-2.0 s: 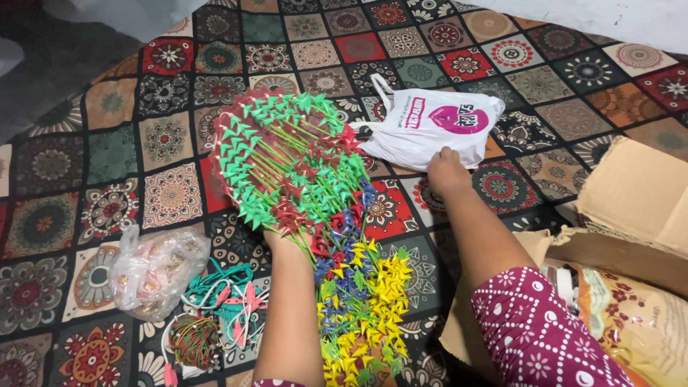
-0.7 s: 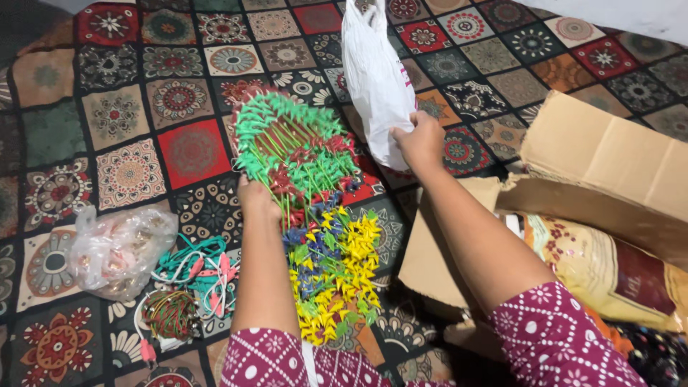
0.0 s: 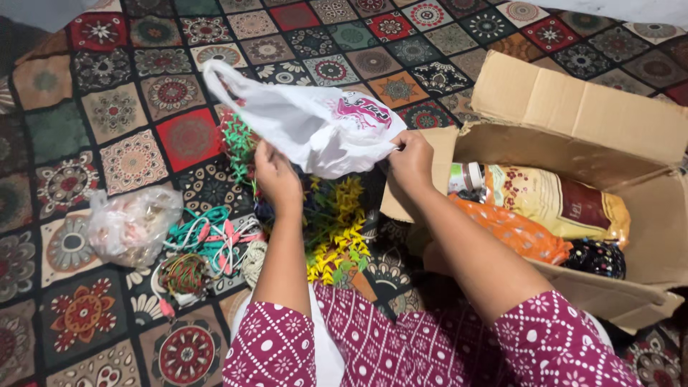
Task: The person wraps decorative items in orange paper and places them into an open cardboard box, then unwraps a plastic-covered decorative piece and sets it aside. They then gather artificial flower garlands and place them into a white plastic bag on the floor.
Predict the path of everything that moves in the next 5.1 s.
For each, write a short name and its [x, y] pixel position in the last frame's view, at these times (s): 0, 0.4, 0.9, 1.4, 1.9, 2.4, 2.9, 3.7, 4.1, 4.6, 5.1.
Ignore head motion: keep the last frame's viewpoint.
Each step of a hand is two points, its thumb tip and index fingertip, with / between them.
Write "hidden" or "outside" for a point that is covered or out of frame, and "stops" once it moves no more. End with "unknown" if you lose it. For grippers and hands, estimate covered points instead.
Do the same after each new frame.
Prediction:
white plastic bag with pink logo: [320, 127] [330, 136] [326, 148] [345, 145] [321, 127] [127, 153] [130, 194] [136, 188] stops
multicoloured artificial flower garland: [306, 199] [306, 199] [306, 199] [306, 199] [306, 199] [306, 199] [306, 199] [306, 199] [285, 194] [281, 191] [296, 170]
left hand: [278, 149]/[258, 135] [264, 158]/[212, 153] [258, 154]/[201, 149] [283, 152]/[287, 152] [299, 160]/[270, 133] [228, 166]/[188, 138] [221, 183]/[173, 168] [237, 174]/[204, 162] [235, 168]/[200, 164] [228, 160]/[217, 174] [199, 175]/[193, 193]
right hand: [392, 146]/[393, 142] [397, 146]/[395, 144] [390, 150]/[384, 148] [396, 135]/[406, 115] [316, 173]/[308, 155] [281, 174]/[265, 160] [313, 209]/[365, 168] [294, 262]/[318, 198] [304, 252]/[339, 200] [308, 216]/[303, 197] [355, 161]/[332, 156]

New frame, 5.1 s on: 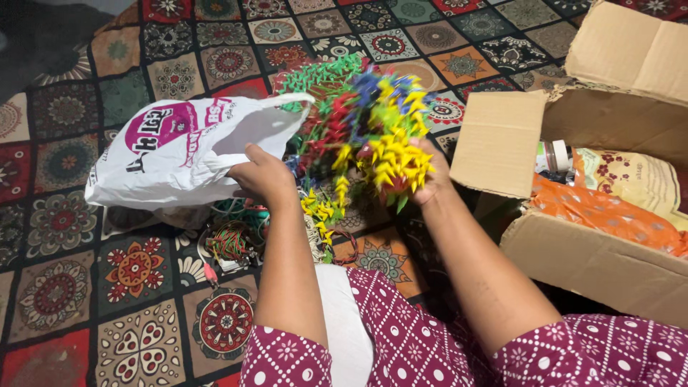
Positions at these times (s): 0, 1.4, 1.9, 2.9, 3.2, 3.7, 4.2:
white plastic bag with pink logo: [188, 151] [230, 147] [201, 142] [200, 172] [191, 86] [208, 83] [214, 143]
multicoloured artificial flower garland: [355, 129] [366, 123] [362, 114] [359, 107] [368, 103] [365, 96] [362, 104]
left hand: [249, 146]/[241, 166] [314, 161]/[301, 158] [320, 163]/[312, 169] [334, 173]/[334, 174] [330, 164]/[325, 153] [315, 163]/[310, 163] [323, 152]/[314, 152]
right hand: [410, 140]/[384, 135] [326, 163]/[344, 139] [294, 148]/[294, 146] [299, 117]/[286, 125] [319, 80]/[298, 82] [342, 75]/[318, 62] [303, 119]/[298, 111]

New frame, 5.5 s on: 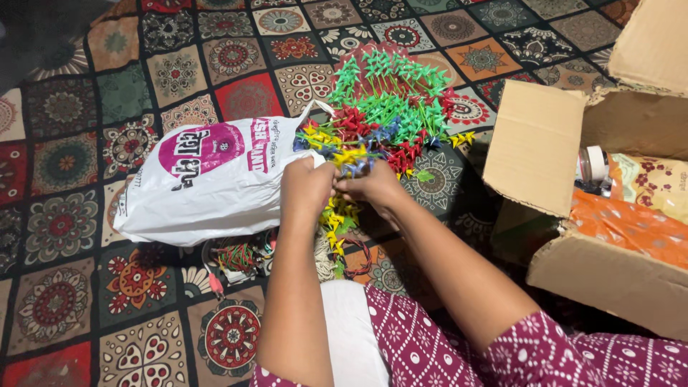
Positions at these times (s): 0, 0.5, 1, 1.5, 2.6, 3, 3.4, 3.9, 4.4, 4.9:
white plastic bag with pink logo: [210, 177] [209, 180] [210, 178] [207, 179] [192, 168] [208, 175] [204, 174] stops
multicoloured artificial flower garland: [378, 120] [379, 130] [379, 125] [376, 127] [378, 123] [384, 134] [386, 131] [384, 136] [380, 140] [374, 136]
left hand: [329, 167]/[335, 175] [328, 165]/[332, 174] [328, 166]/[331, 176] [319, 163]/[316, 176] [351, 157]/[343, 177] [318, 153]/[324, 172] [314, 152]/[324, 163] [313, 150]/[321, 157] [315, 149]/[317, 168] [314, 164]/[315, 176]
right hand: [342, 185]/[342, 173] [341, 222]/[387, 186] [320, 198]/[343, 181] [344, 181]/[345, 172] [294, 127]/[280, 132] [286, 164]/[280, 171] [330, 156]/[326, 144] [456, 131]/[449, 129] [432, 137]/[428, 135] [432, 126]/[419, 123]

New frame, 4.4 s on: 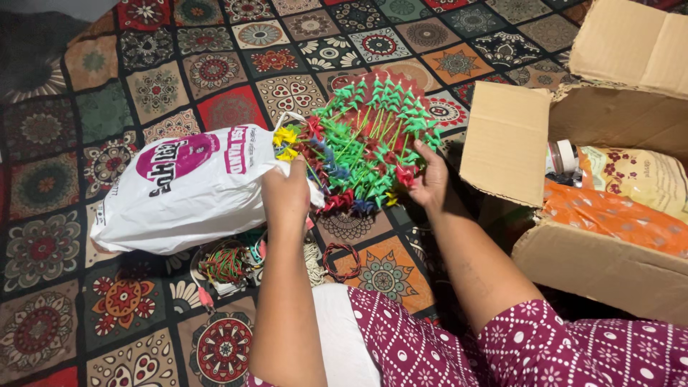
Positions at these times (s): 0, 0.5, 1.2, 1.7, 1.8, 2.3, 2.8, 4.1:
white plastic bag with pink logo: [185, 188] [186, 187] [196, 183] [210, 180] [207, 177] [246, 194] [324, 158] [340, 208]
multicoloured artificial flower garland: [363, 145] [358, 141] [360, 153] [368, 139] [372, 149] [365, 88] outside [373, 86]
left hand: [300, 158]/[303, 176] [300, 172]/[302, 184] [315, 172]/[315, 179] [321, 163]/[321, 168] [322, 162]/[319, 161] [357, 147]/[347, 146] [400, 122]/[386, 98] [253, 133]/[246, 122]
right hand: [414, 140]/[410, 138] [413, 129]/[400, 127] [385, 149]/[370, 156] [395, 158]/[382, 154] [399, 171]/[385, 168] [381, 113]/[369, 116] [404, 49]/[396, 54] [402, 143]/[397, 150]

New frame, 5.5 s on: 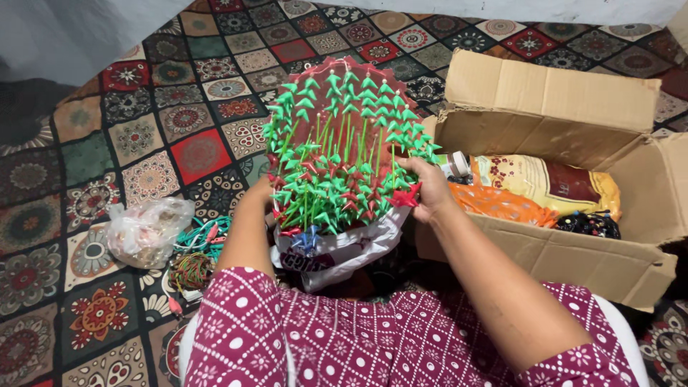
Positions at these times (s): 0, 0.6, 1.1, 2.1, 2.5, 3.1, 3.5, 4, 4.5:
white plastic bag with pink logo: [335, 247] [329, 248] [322, 244] [304, 231] [290, 208] [293, 221] [290, 224] [289, 222] [290, 228]
multicoloured artificial flower garland: [344, 153] [338, 140] [352, 112] [298, 112] [231, 115] [282, 138] [255, 143] [249, 160] [226, 160]
left hand: [299, 189]/[294, 187] [273, 178]/[275, 187] [257, 155]/[262, 162] [231, 146]/[237, 144] [183, 142]/[194, 150] [206, 148]/[212, 154] [197, 158]/[200, 160] [207, 170]/[194, 161] [178, 168]/[175, 168]
right hand: [402, 160]/[390, 156] [391, 148]/[381, 144] [410, 120]/[406, 122] [365, 122]/[360, 108] [304, 103]/[284, 85] [345, 137]/[339, 127] [311, 137]/[295, 108] [299, 139]/[292, 117] [320, 162]/[326, 89]

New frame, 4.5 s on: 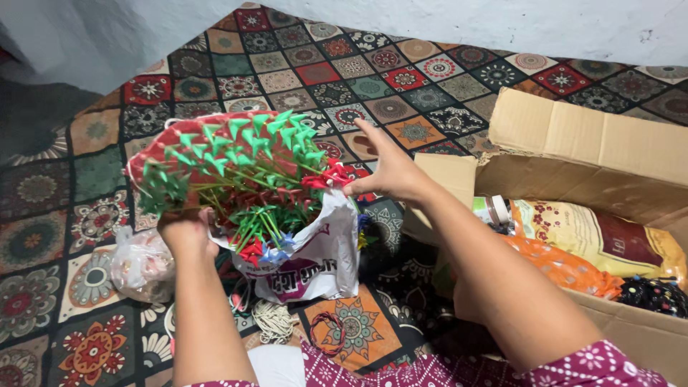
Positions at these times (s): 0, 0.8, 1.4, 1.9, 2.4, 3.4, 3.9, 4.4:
multicoloured artificial flower garland: [242, 183] [254, 177] [253, 181] [234, 193] [238, 181] [213, 174] [185, 184] [199, 185]
left hand: [192, 190]/[188, 189] [190, 193]/[184, 187] [185, 197]/[185, 189] [184, 190]/[183, 177] [176, 193]/[184, 179] [189, 216]/[183, 219] [168, 222]/[175, 216] [173, 216]/[181, 203]
right hand: [344, 196]/[355, 119] [367, 147]/[358, 114] [386, 156]/[396, 130] [333, 195]/[318, 173] [361, 161]/[356, 139] [255, 207]/[248, 150] [290, 194]/[309, 148] [341, 204]/[347, 178]

